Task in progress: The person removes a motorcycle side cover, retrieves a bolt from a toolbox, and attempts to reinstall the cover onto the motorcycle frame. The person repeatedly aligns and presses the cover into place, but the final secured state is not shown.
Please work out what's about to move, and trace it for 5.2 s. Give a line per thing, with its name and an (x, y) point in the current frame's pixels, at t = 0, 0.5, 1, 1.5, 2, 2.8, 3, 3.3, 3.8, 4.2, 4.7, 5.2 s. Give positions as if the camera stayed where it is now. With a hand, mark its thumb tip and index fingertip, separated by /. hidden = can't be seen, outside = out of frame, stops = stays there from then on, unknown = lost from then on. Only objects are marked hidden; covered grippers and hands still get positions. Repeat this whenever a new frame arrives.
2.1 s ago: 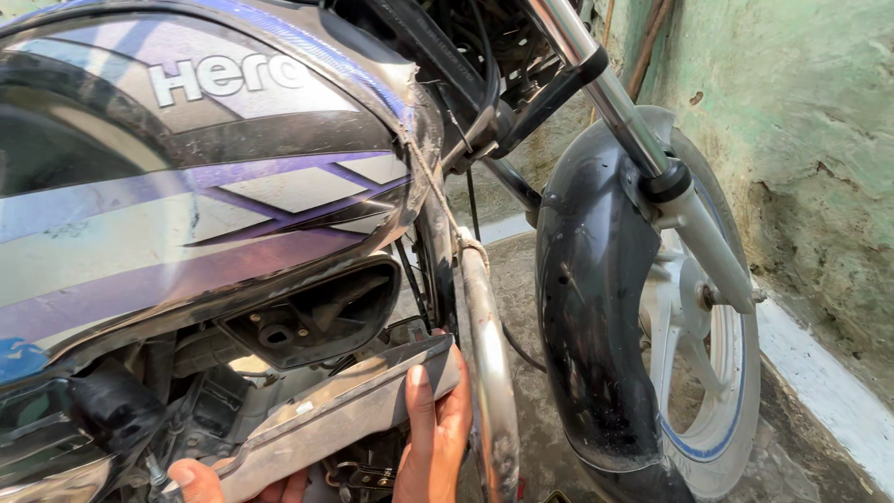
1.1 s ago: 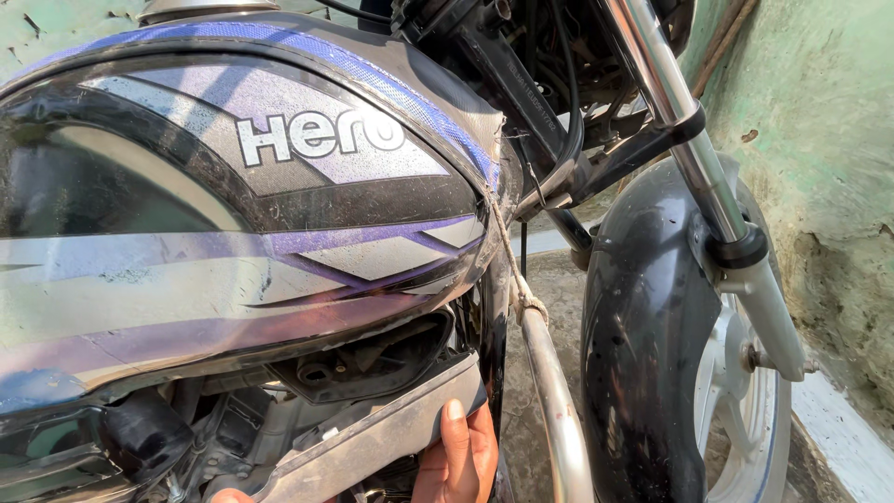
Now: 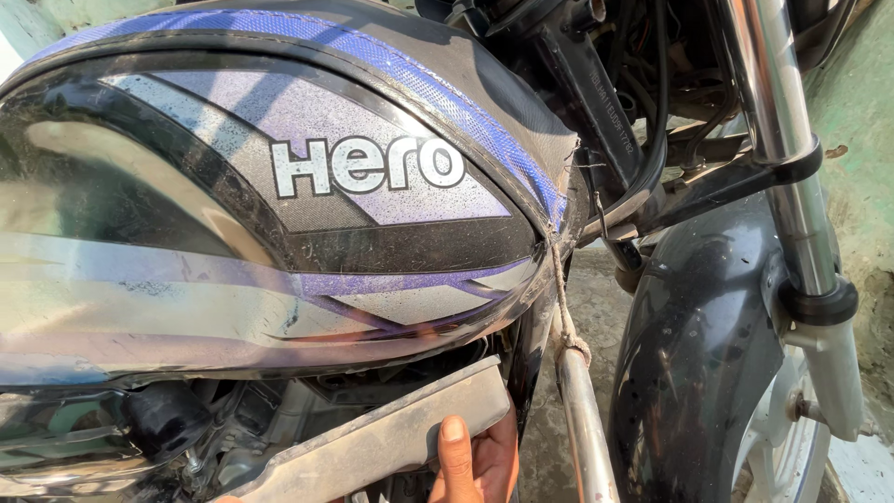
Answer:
grey plastic side cover with keys in its lock: (370, 444) (340, 449) (339, 438) (322, 427) (309, 438) (297, 437) (307, 446) (325, 429) (322, 419) stops
left hand: (421, 412)/(473, 380) (386, 418)/(422, 384) (224, 477)/(253, 457) (196, 431)/(233, 425) (206, 444)/(235, 426) (254, 452)/(275, 416) (268, 458)/(292, 424) (288, 463)/(303, 424) (304, 453)/(314, 428) (309, 432)/(318, 413) (299, 430)/(308, 402) (306, 444)/(313, 416)
right hand: (456, 413)/(483, 366) (442, 412)/(462, 370) (433, 412)/(458, 376) (414, 411)/(435, 391) (381, 431)/(416, 399) (379, 432)/(395, 412) (384, 438)/(407, 406) (417, 421)/(436, 389) (436, 431)/(417, 396) (437, 429)/(425, 393) (432, 421)/(421, 393) (468, 433)/(435, 385)

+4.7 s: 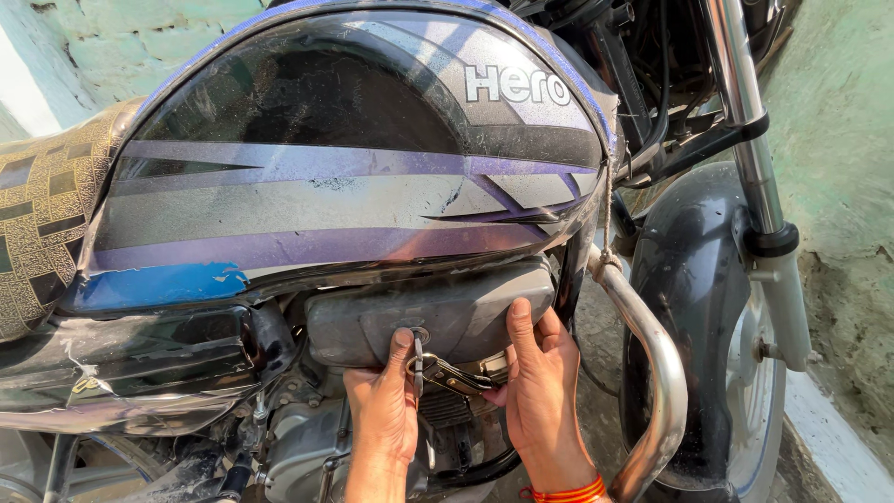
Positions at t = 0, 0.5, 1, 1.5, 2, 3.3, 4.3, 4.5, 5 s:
grey plastic side cover with keys in its lock: (427, 316) (426, 319) (426, 335) (424, 328) (426, 315) (423, 322) (418, 321) (417, 326) (420, 338)
left hand: (404, 337)/(395, 330) (412, 345)/(405, 336) (419, 366)/(398, 351) (409, 357)/(396, 347) (402, 338)/(391, 331) (392, 350)/(389, 342) (386, 350)/(433, 362) (387, 358)/(438, 366) (412, 365)/(450, 378)
right hand: (526, 300)/(504, 296) (551, 309)/(512, 292) (555, 311)/(512, 290) (517, 312)/(503, 298) (512, 301)/(505, 291) (500, 300)/(490, 306) (500, 308)/(493, 303) (502, 312)/(493, 303) (510, 304)/(494, 309)

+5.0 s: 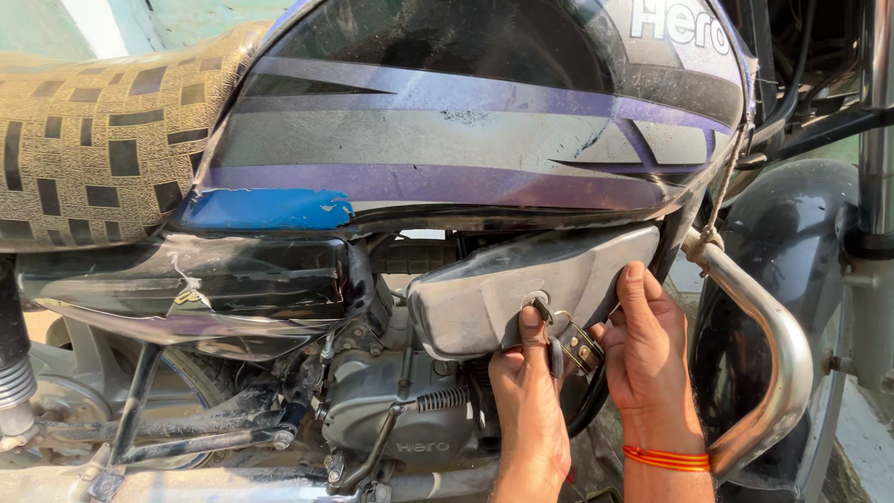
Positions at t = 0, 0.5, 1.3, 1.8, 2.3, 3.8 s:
left hand: (526, 314)/(556, 335) (511, 302)/(516, 317) (499, 304)/(503, 310) (510, 309)/(515, 315) (486, 303)/(495, 306) (480, 308)/(489, 301)
right hand: (636, 266)/(612, 271) (630, 284)/(628, 281) (620, 288)/(607, 281) (628, 280)/(620, 263) (647, 251)/(610, 260) (644, 244)/(610, 242)

